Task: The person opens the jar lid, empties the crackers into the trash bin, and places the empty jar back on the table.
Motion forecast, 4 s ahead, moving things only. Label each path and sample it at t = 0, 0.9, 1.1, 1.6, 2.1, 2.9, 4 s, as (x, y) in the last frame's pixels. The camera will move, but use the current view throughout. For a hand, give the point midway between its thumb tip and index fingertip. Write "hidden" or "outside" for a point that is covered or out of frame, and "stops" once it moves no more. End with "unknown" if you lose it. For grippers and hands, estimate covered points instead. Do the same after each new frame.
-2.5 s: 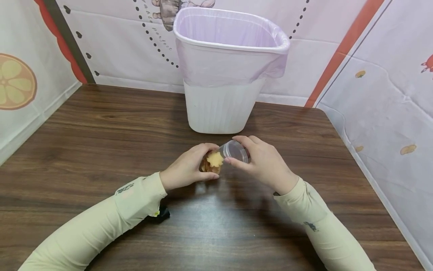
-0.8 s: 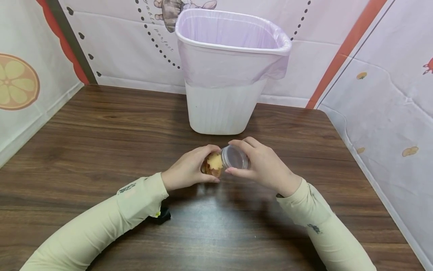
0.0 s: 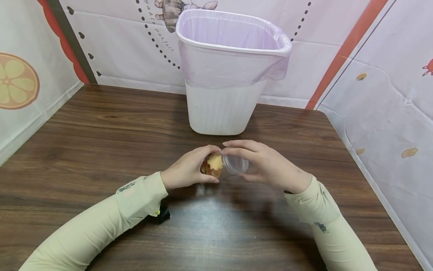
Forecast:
clear round jar lid: (235, 161) (236, 159) (236, 159) (236, 160) (236, 160) (235, 158) (245, 150)
right hand: (228, 165) (232, 155) (231, 159) (230, 162) (229, 160) (228, 157) (237, 149)

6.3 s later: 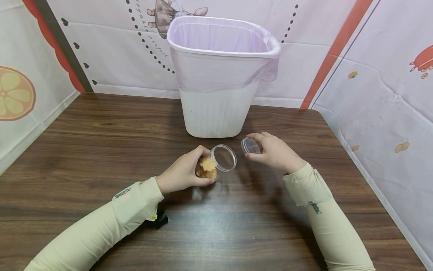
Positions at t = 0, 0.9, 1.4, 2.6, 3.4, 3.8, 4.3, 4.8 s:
clear round jar lid: (251, 147) (254, 147) (255, 146) (257, 148) (259, 150) (260, 151) stops
right hand: (245, 146) (247, 146) (248, 145) (250, 148) (252, 150) (254, 150) stops

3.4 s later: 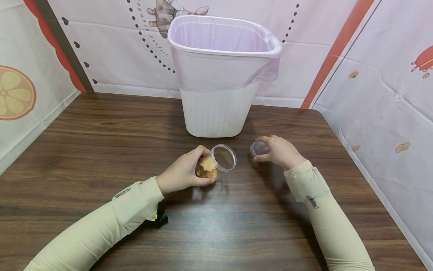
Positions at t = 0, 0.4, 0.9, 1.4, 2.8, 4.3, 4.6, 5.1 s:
clear plastic jar with crackers: (215, 163) (215, 163) (215, 163) (215, 163) (212, 163) (205, 166) stops
left hand: (210, 169) (210, 169) (210, 169) (210, 169) (208, 169) (202, 169) stops

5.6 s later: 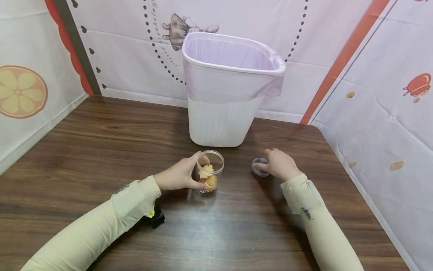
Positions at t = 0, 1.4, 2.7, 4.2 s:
right hand: (255, 159) (264, 145) (275, 109) (283, 65)

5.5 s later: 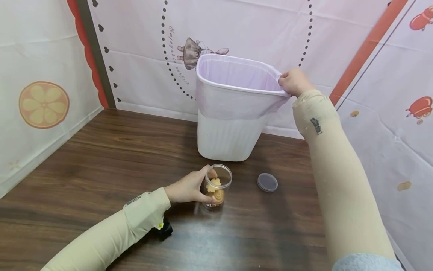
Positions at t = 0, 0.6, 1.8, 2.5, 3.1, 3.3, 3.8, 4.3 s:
clear plastic jar with crackers: (216, 186) (218, 186) (209, 166) (205, 159) (201, 153) (199, 151) (193, 144) (190, 140)
left hand: (214, 191) (214, 190) (206, 170) (202, 161) (197, 159) (197, 153) (191, 146) (188, 143)

